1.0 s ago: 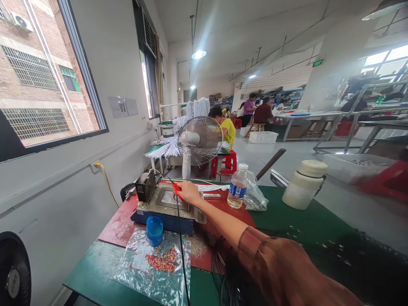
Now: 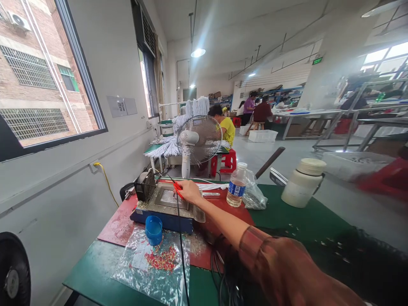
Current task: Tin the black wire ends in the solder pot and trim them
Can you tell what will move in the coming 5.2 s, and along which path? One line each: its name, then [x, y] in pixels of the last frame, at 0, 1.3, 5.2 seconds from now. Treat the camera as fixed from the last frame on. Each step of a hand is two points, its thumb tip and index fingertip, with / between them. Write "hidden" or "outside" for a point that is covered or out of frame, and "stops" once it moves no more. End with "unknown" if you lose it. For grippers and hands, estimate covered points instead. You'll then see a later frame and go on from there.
red-handled scissors: [177, 187] [180, 188] [238, 243]
single black wire: [182, 247] [185, 248] outside
right hand: [175, 189]/[178, 192] [177, 187]/[180, 192] [232, 244]/[234, 249]

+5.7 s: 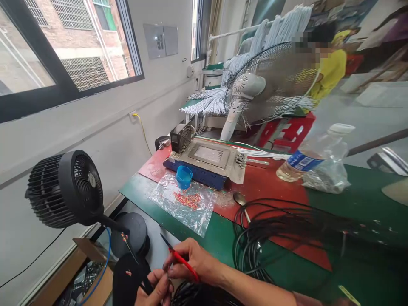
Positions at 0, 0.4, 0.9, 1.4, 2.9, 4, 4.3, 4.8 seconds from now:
red-handled scissors: [178, 258] [183, 246] [177, 275] [179, 275] [182, 261] [181, 263] [182, 262] [182, 260]
bundle of black wires: hidden [143, 280] [134, 282] [136, 281] [153, 278] stops
single black wire: [170, 274] [164, 273] [156, 269] [158, 269] [171, 278] [170, 276] [173, 278] [173, 280]
right hand: [170, 278]/[168, 274] [171, 254]/[177, 259] [171, 289]/[180, 285] [172, 282]/[190, 277] [171, 265]/[185, 284] [170, 264]/[179, 286] [171, 263]/[184, 284] [171, 262]/[184, 280]

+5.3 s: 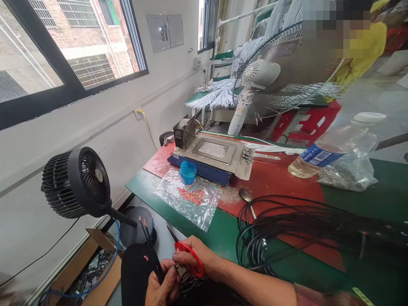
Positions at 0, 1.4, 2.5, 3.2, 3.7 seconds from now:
left hand: [173, 265]/[175, 273] [174, 261]/[175, 264] [177, 265]/[177, 263] [175, 265]/[178, 267] [176, 265]/[179, 268]

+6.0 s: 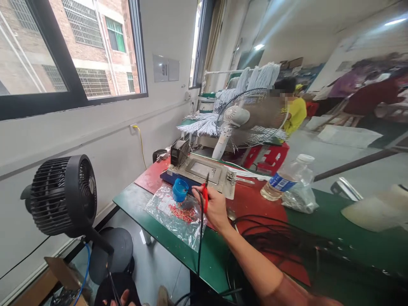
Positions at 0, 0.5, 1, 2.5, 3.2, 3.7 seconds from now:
red-handled scissors: [205, 192] [189, 185] [196, 178] [207, 156] stops
single black wire: [200, 242] [191, 230] [195, 224] [206, 203] stops
right hand: [194, 193]/[192, 191] [186, 182]/[188, 189] [193, 175]/[196, 183] [205, 155]/[206, 160] stops

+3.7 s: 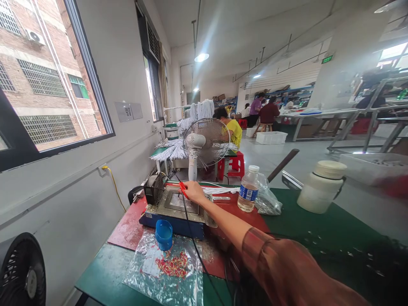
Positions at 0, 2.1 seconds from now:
red-handled scissors: [182, 187] outside
single black wire: [194, 243] outside
left hand: [116, 224]/[125, 199] outside
right hand: [178, 189]/[182, 192] outside

